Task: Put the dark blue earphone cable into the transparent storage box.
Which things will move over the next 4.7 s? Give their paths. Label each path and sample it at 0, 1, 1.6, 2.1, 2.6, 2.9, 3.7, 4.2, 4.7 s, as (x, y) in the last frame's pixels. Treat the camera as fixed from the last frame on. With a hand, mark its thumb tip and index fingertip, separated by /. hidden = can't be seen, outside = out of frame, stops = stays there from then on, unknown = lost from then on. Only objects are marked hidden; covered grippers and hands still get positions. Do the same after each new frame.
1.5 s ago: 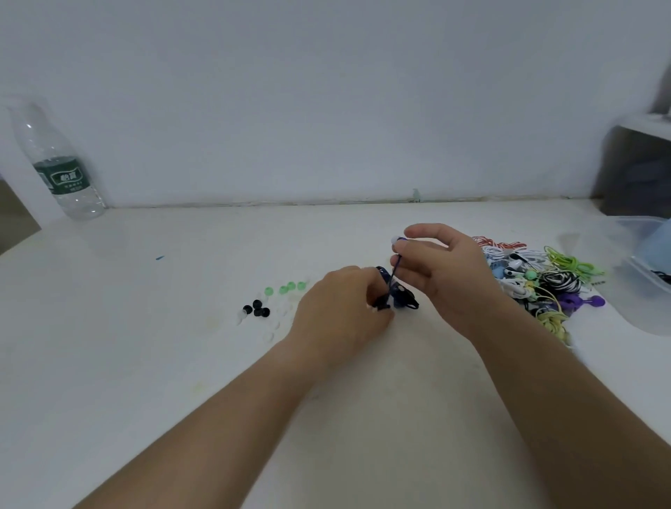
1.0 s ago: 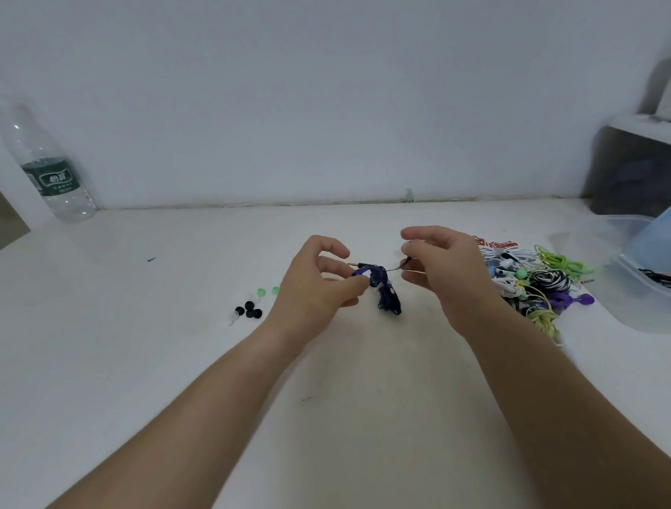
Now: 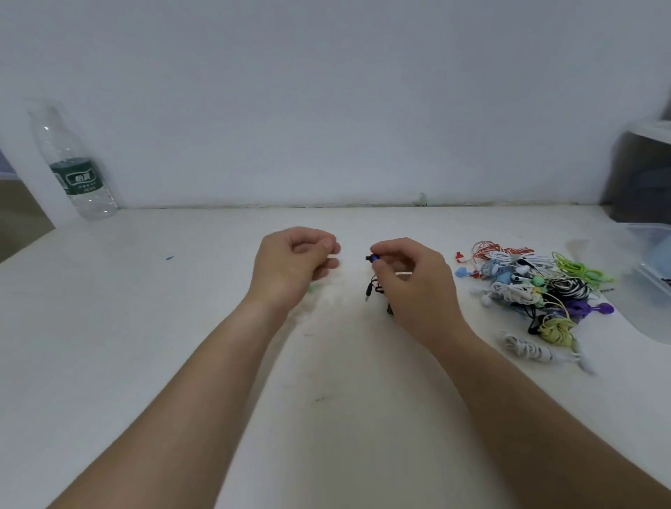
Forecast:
dark blue earphone cable: (379, 287) (388, 276) (369, 298) (368, 301) stops
white ear tip: hidden hidden (354, 254) (357, 255) (358, 256) (358, 256) (359, 261) stops
left hand: (327, 242)/(332, 242) (323, 247)/(329, 247) (346, 264)/(353, 250) (353, 261)/(355, 250) (352, 264)/(355, 250) (352, 263)/(354, 251) (354, 267)/(357, 254) (355, 273)/(357, 258) (358, 271)/(359, 257)

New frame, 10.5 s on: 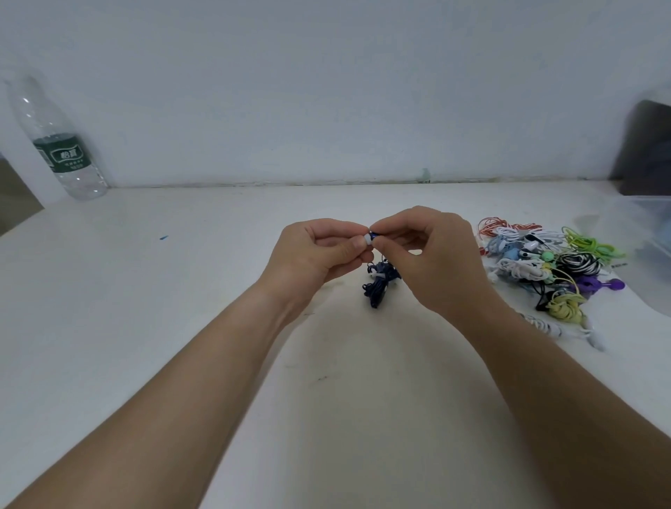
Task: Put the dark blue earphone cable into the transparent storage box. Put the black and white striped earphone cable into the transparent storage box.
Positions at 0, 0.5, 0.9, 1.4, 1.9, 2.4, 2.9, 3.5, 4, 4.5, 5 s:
dark blue earphone cable: (379, 281) (380, 283) (377, 280) (379, 282) (378, 283) (378, 281) (381, 283) (511, 175) outside outside outside
left hand: (363, 243)/(367, 235) (362, 246)/(370, 238) (362, 235)/(374, 227) (366, 239)/(368, 235) (364, 241)/(369, 234) (368, 229)/(375, 229) (356, 234)/(379, 228) (508, 187)/(494, 171) outside (622, 212)/(633, 215) (547, 258)/(553, 249)
right hand: (377, 239)/(372, 230) (383, 243)/(376, 231) (385, 235)/(382, 224) (384, 241)/(381, 229) (384, 241)/(380, 229) (383, 239)/(384, 222) (381, 295)/(367, 277) (522, 199)/(515, 196) outside outside (594, 267)/(563, 244)

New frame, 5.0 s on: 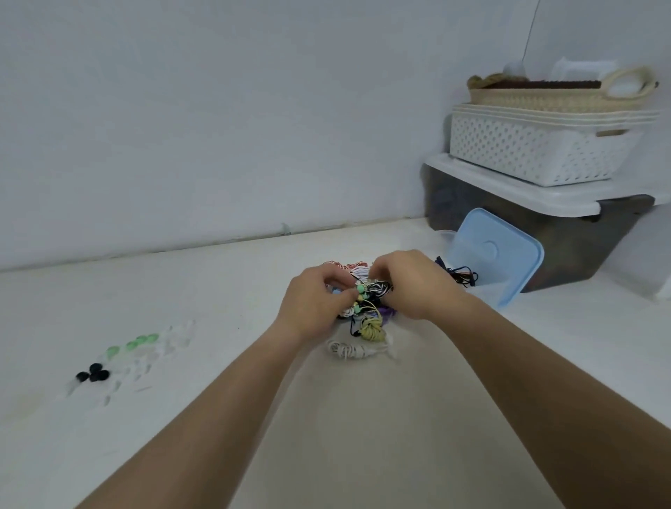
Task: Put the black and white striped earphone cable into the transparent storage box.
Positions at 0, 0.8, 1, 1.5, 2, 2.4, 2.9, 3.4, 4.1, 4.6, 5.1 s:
black and white striped earphone cable: (377, 290) (370, 216) (362, 222) (332, 258) (286, 257) (250, 312) (251, 337) (247, 337) (262, 336) (243, 355) (244, 356)
left hand: (354, 292)/(355, 285) (352, 287)/(341, 282) (350, 278)/(329, 257) (314, 260)/(315, 255) (269, 250)/(273, 245) (240, 296)/(242, 287) (216, 308)/(220, 300) (216, 307)/(211, 300) (187, 299)/(188, 293) (77, 364)/(92, 364) (88, 368)/(98, 362)
right hand: (390, 293)/(370, 278) (373, 201)/(368, 198) (365, 209)/(354, 205) (336, 237)/(330, 247) (349, 242)/(336, 240) (242, 309)/(241, 280) (232, 311)/(226, 312) (221, 304)/(219, 303) (237, 297)/(225, 294) (212, 317)/(196, 322) (212, 321)/(196, 325)

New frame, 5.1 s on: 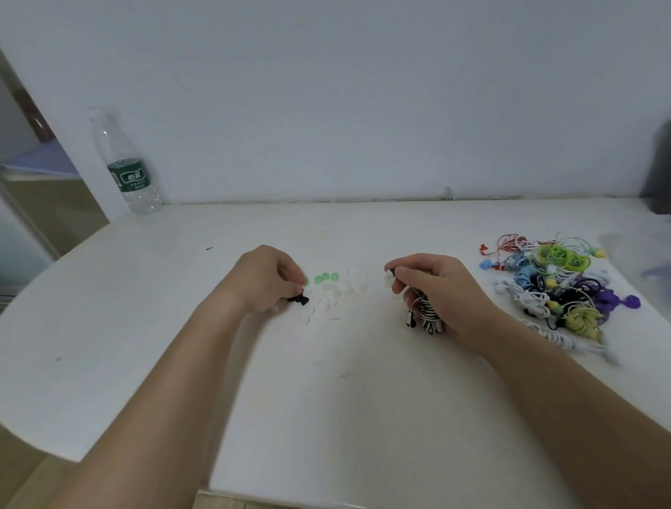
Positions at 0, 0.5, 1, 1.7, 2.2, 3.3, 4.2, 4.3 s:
black and white striped earphone cable: (428, 313) (428, 313) (428, 313) (428, 311) (431, 304) (437, 305) (446, 305) (446, 305)
white ear tip: hidden hidden hidden (372, 236) (388, 256) (399, 262) (404, 269) (403, 269)
black ear tip: (304, 300) (337, 333) stops
left hand: (293, 290)/(301, 286) (302, 292)/(319, 292) (304, 287)/(313, 288) (374, 246)/(373, 229) (381, 263)/(388, 252) (397, 267)/(397, 254) (403, 273)/(404, 264) (403, 274)/(403, 263)
right hand: (400, 272)/(386, 273) (399, 274)/(386, 274) (399, 274)/(387, 275) (403, 266)/(391, 262) (411, 258)/(402, 251) (411, 263)/(399, 258) (409, 269)/(403, 263) (414, 268)/(404, 263)

